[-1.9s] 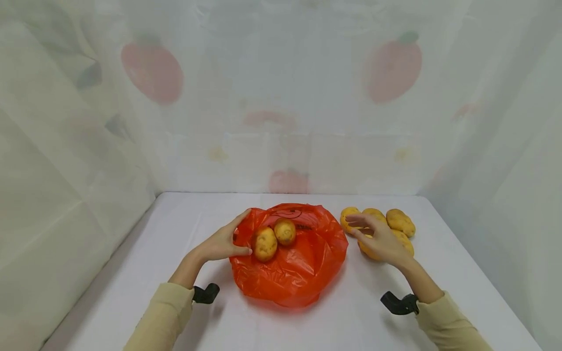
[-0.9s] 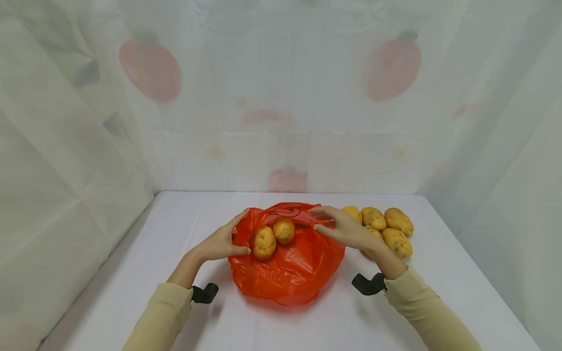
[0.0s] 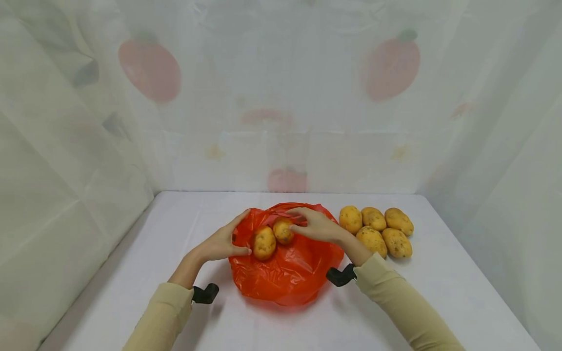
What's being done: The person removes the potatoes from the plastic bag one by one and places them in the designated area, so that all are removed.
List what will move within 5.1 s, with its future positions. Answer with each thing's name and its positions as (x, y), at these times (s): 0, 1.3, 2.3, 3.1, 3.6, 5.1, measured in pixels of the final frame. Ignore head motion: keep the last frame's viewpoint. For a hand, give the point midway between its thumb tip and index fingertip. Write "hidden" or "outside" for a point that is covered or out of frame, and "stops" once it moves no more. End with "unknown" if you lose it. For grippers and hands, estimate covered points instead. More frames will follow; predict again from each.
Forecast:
yellow potato: (283, 231) (284, 230) (284, 230) (288, 230) (288, 229) (303, 223)
right hand: (281, 223) (277, 224) (272, 226) (277, 227) (276, 229) (297, 226)

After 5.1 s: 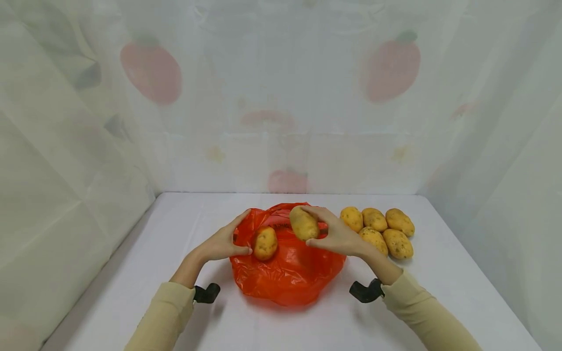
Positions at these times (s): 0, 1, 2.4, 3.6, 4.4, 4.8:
yellow potato: (304, 223) (346, 221) (420, 232) (428, 245) stops
right hand: (297, 226) (341, 223) (418, 231) (425, 242) (420, 242) (420, 241)

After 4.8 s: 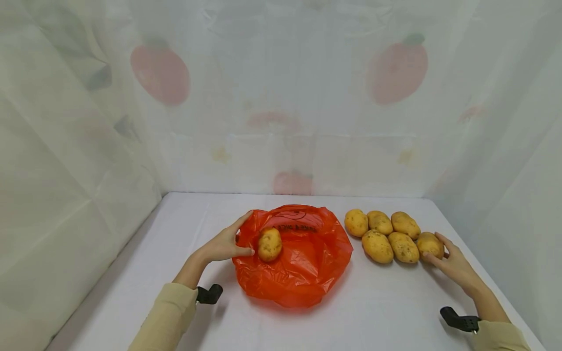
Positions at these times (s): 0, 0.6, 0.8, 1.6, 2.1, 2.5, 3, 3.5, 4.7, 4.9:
right hand: (426, 245) (429, 243) (432, 241) (426, 226) (396, 221) (374, 218) (344, 221) (316, 219) (274, 226) (271, 228)

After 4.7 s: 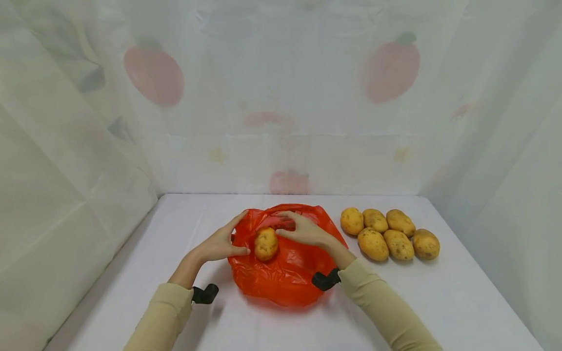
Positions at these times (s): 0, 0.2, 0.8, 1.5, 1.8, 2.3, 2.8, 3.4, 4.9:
yellow potato: (266, 245) (266, 245) (266, 245) (266, 245) (266, 245) (270, 237) (276, 232) (283, 231) (334, 239)
right hand: (269, 226) (266, 228) (259, 233) (256, 238) (256, 238) (261, 231) (267, 226) (274, 225) (329, 233)

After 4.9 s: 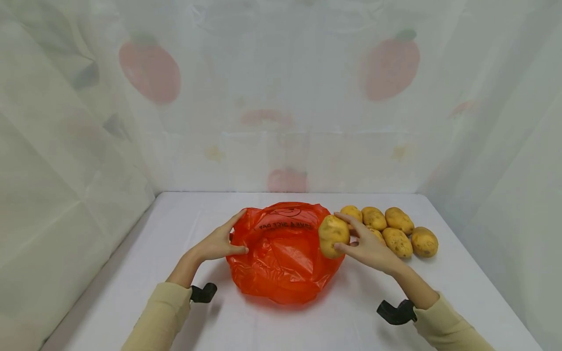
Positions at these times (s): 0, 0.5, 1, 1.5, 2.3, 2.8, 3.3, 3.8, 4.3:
yellow potato: (334, 237) (354, 243) (362, 255) (362, 264) stops
right hand: (329, 230) (349, 237) (358, 250) (357, 258) (357, 263) (358, 261) (358, 259) (361, 261) (366, 254)

